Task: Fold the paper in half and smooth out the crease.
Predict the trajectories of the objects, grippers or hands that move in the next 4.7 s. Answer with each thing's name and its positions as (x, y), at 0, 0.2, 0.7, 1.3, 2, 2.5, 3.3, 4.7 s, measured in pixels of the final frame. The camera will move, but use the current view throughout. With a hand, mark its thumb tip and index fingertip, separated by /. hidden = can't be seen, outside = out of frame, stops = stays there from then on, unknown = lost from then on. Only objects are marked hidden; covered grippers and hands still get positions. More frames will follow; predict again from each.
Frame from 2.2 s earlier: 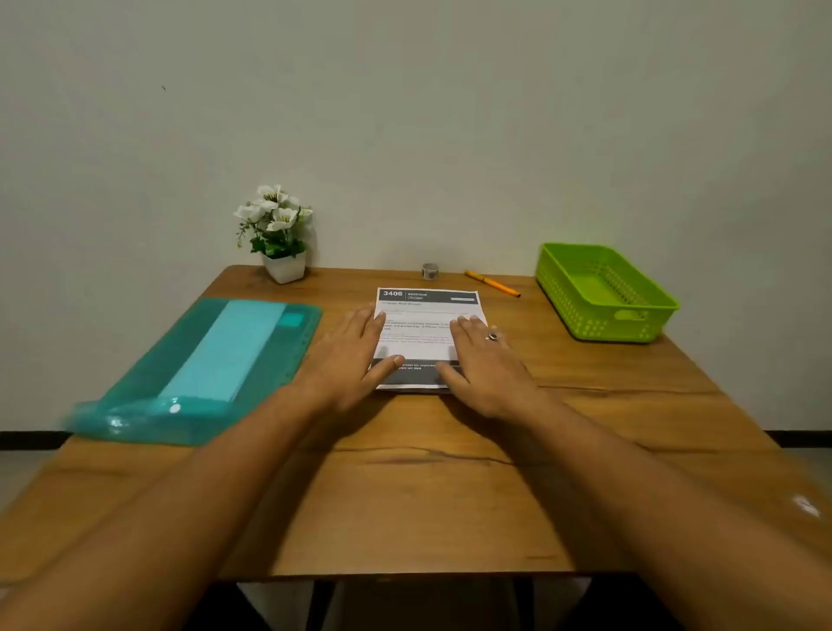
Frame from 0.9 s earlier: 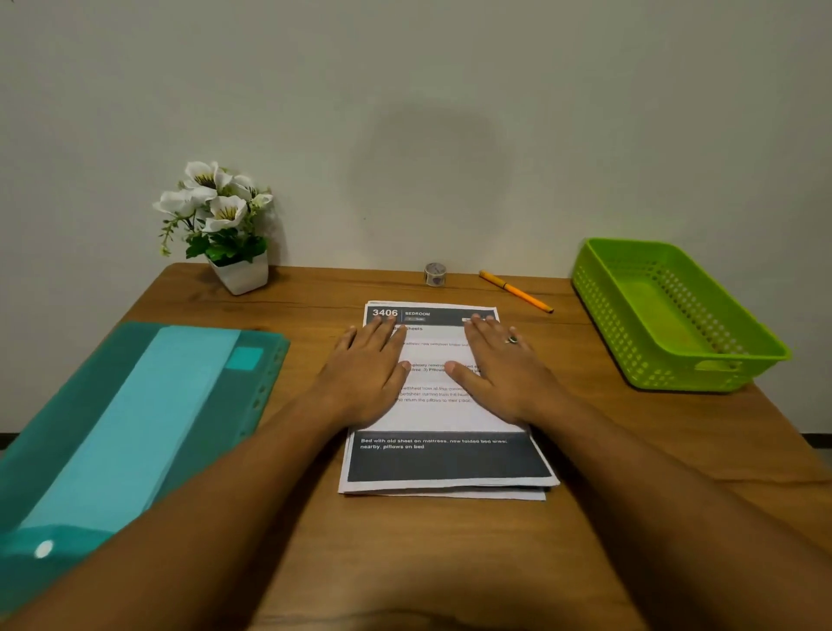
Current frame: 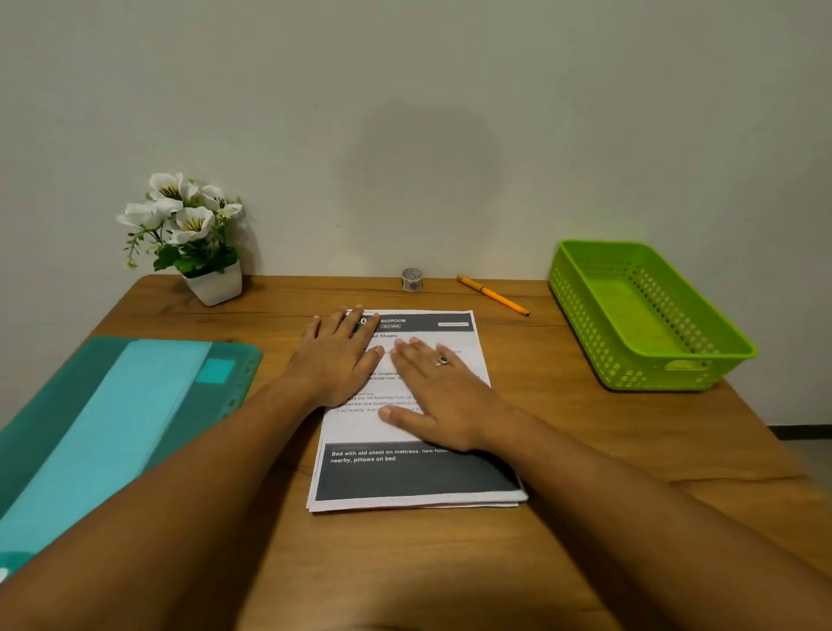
printed paper sheet numbered 3406: (413, 397) (413, 397) (413, 397) (413, 397) (413, 397) (413, 397) (420, 435) (427, 476)
left hand: (381, 344)/(376, 310) (381, 344)/(376, 310) (381, 358)/(370, 314) (385, 365)/(375, 322) (386, 370)/(379, 327) (387, 368)/(360, 325) (384, 401)/(359, 359) (334, 392)/(342, 394)
right hand: (384, 403)/(396, 343) (422, 362)/(443, 318) (421, 364)/(443, 318) (381, 455)/(386, 371) (429, 372)/(461, 324) (433, 369)/(467, 320) (483, 378)/(486, 354) (502, 398)/(492, 387)

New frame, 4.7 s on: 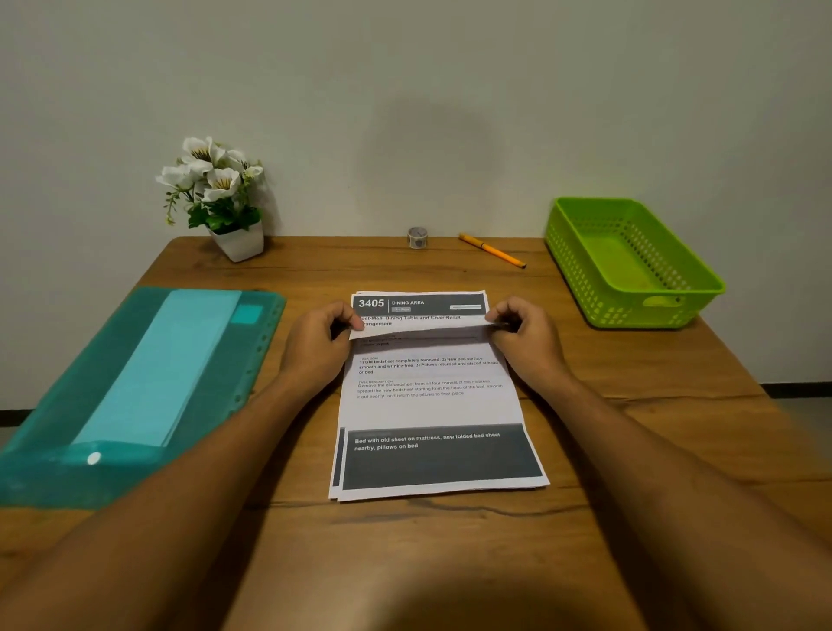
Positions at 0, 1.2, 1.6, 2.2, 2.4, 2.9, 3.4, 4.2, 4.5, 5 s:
left hand: (350, 329)/(358, 330) (396, 344)/(405, 319) (403, 348)/(412, 317) (392, 348)/(374, 311) (392, 349)/(386, 313) (430, 348)/(427, 314) (384, 345)/(378, 309) (388, 350)/(383, 317) stops
right hand: (497, 335)/(488, 323) (472, 348)/(460, 326) (412, 353)/(421, 317) (422, 357)/(444, 317) (406, 366)/(422, 321) (453, 353)/(471, 316) (425, 354)/(449, 316) (451, 352)/(470, 316) (465, 360)/(471, 315) (455, 355)/(471, 318)

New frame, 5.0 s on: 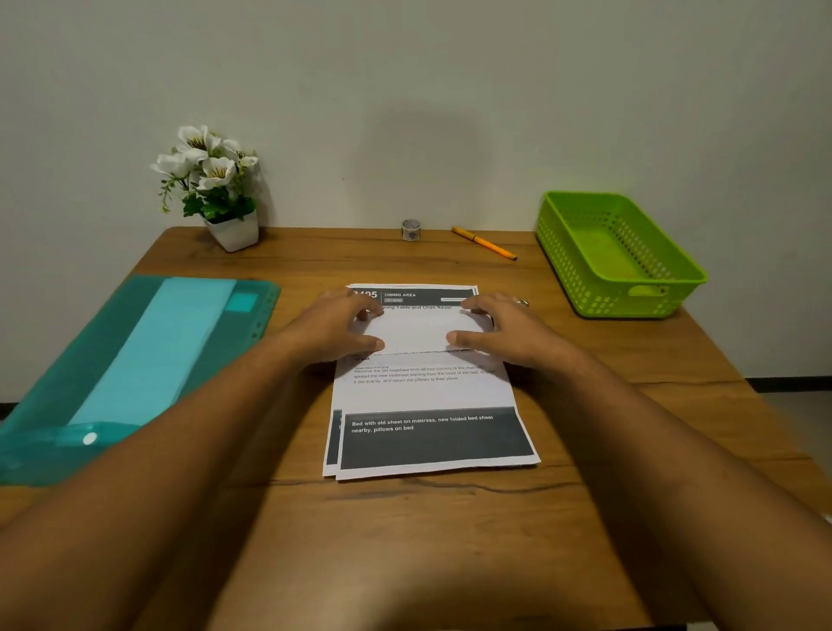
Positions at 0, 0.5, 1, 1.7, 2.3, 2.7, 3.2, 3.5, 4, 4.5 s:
printed paper sheet numbered 3406: (426, 381) (421, 376) (423, 354) (424, 362) stops
left hand: (383, 342)/(382, 308) (387, 335)/(390, 288) (382, 323)/(399, 307) (406, 354)/(398, 337) (375, 347)/(362, 310) (375, 349)/(360, 311) (402, 349)/(380, 310) (416, 350)/(410, 311) (384, 347)/(375, 309) (391, 351)/(373, 310)
right hand: (447, 341)/(463, 306) (460, 335)/(454, 300) (471, 322)/(463, 318) (444, 355)/(451, 337) (431, 349)/(451, 309) (381, 352)/(394, 314) (452, 340)/(472, 305) (453, 338)/(472, 304) (390, 356)/(402, 318) (450, 344)/(470, 308)

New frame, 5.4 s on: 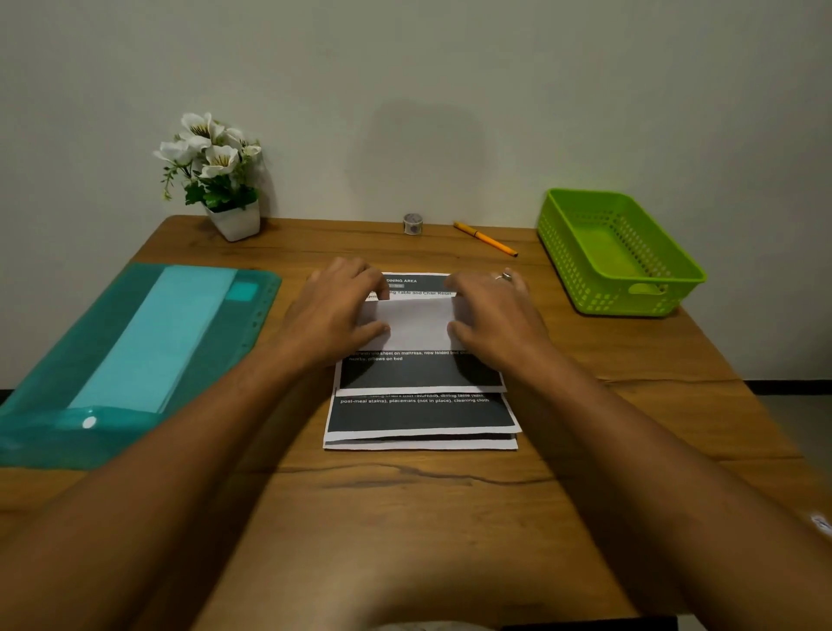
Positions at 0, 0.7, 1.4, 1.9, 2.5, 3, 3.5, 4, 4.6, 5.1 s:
printed paper sheet numbered 3406: (419, 342) (417, 340) (413, 339) (412, 341) (411, 342) (412, 342) (409, 343) (410, 336) (397, 305) (393, 292)
left hand: (389, 326)/(386, 294) (404, 362)/(398, 328) (389, 348)/(385, 308) (389, 342)/(363, 305) (384, 344)/(375, 305) (386, 345)/(367, 308) (388, 353)/(361, 322) (360, 312)/(361, 306) (389, 249)/(395, 249) (337, 231)/(338, 236)
right hand: (452, 318)/(447, 284) (425, 360)/(438, 335) (395, 352)/(403, 312) (439, 345)/(459, 308) (414, 349)/(432, 310) (431, 351)/(452, 309) (439, 350)/(462, 307) (435, 349)/(461, 307) (399, 259)/(402, 278) (452, 278)/(461, 303)

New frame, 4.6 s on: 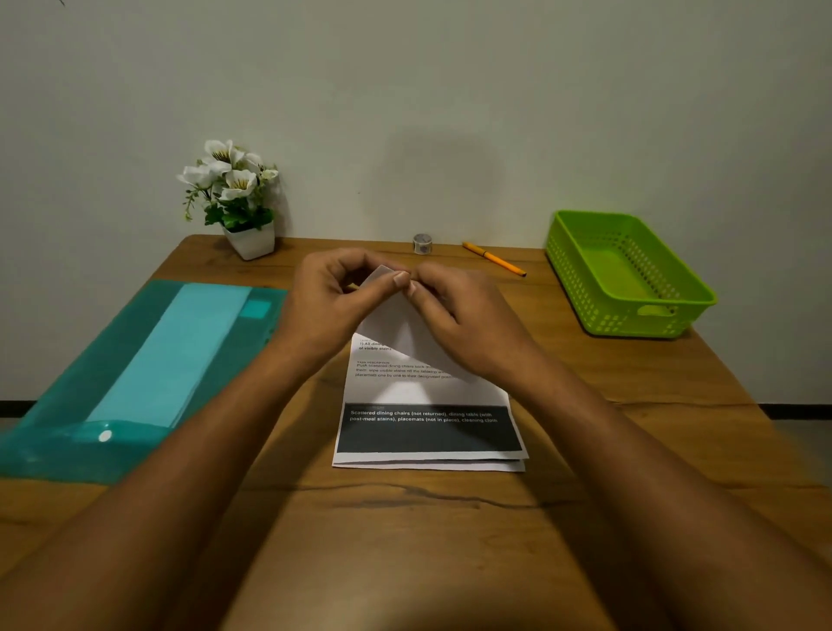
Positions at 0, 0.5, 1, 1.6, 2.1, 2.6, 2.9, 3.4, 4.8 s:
printed paper sheet numbered 3406: (406, 325) (402, 312) (434, 303) (415, 299) (419, 300) (423, 299) (416, 293) (401, 294) (425, 344)
left hand: (399, 271)/(405, 271) (349, 253)/(350, 258) (326, 275)/(333, 259) (407, 266)/(414, 259) (409, 249)/(414, 241) (412, 244)/(417, 244) (394, 237)/(399, 234) (354, 233)/(355, 228) (355, 342)/(358, 342)
right hand: (408, 281)/(411, 299) (461, 299)/(469, 323) (502, 267)/(499, 274) (461, 263)/(461, 259) (439, 258)/(432, 266) (432, 265)/(422, 267) (455, 286)/(443, 292) (487, 311)/(479, 314) (496, 343)/(493, 344)

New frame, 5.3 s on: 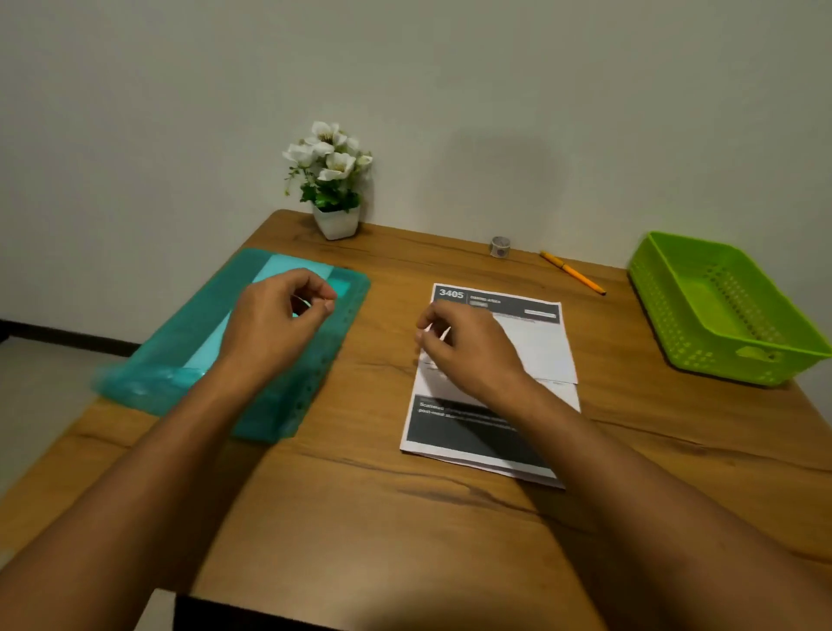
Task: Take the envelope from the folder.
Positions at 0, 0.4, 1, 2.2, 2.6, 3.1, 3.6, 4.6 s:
left hand: (331, 298)/(334, 296) (206, 363)/(207, 358) (183, 366)/(188, 392) (207, 347)/(204, 350) (205, 348)/(205, 347) (177, 389)/(208, 370) (205, 389)/(217, 374) (208, 387)/(211, 378)
right hand: (416, 329)/(417, 325) (256, 374)/(255, 364) (230, 393)/(250, 376) (221, 389)/(238, 375) (222, 380)/(238, 370) (228, 377)/(229, 363) (227, 382)/(234, 373) (226, 383)/(237, 381)

